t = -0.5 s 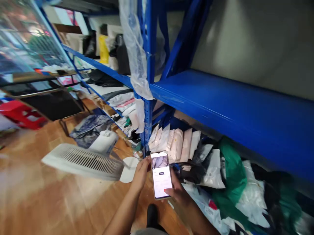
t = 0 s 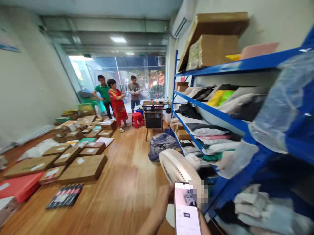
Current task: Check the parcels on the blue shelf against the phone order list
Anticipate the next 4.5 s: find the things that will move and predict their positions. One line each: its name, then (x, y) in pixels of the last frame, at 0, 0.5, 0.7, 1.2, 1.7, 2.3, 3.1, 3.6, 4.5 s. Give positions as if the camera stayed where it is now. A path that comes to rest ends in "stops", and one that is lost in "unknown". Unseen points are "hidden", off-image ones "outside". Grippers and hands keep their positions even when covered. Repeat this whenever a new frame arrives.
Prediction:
smartphone with lit screen: (187, 210) (107, 165) (106, 158) (115, 134) (117, 126) (116, 125) stops

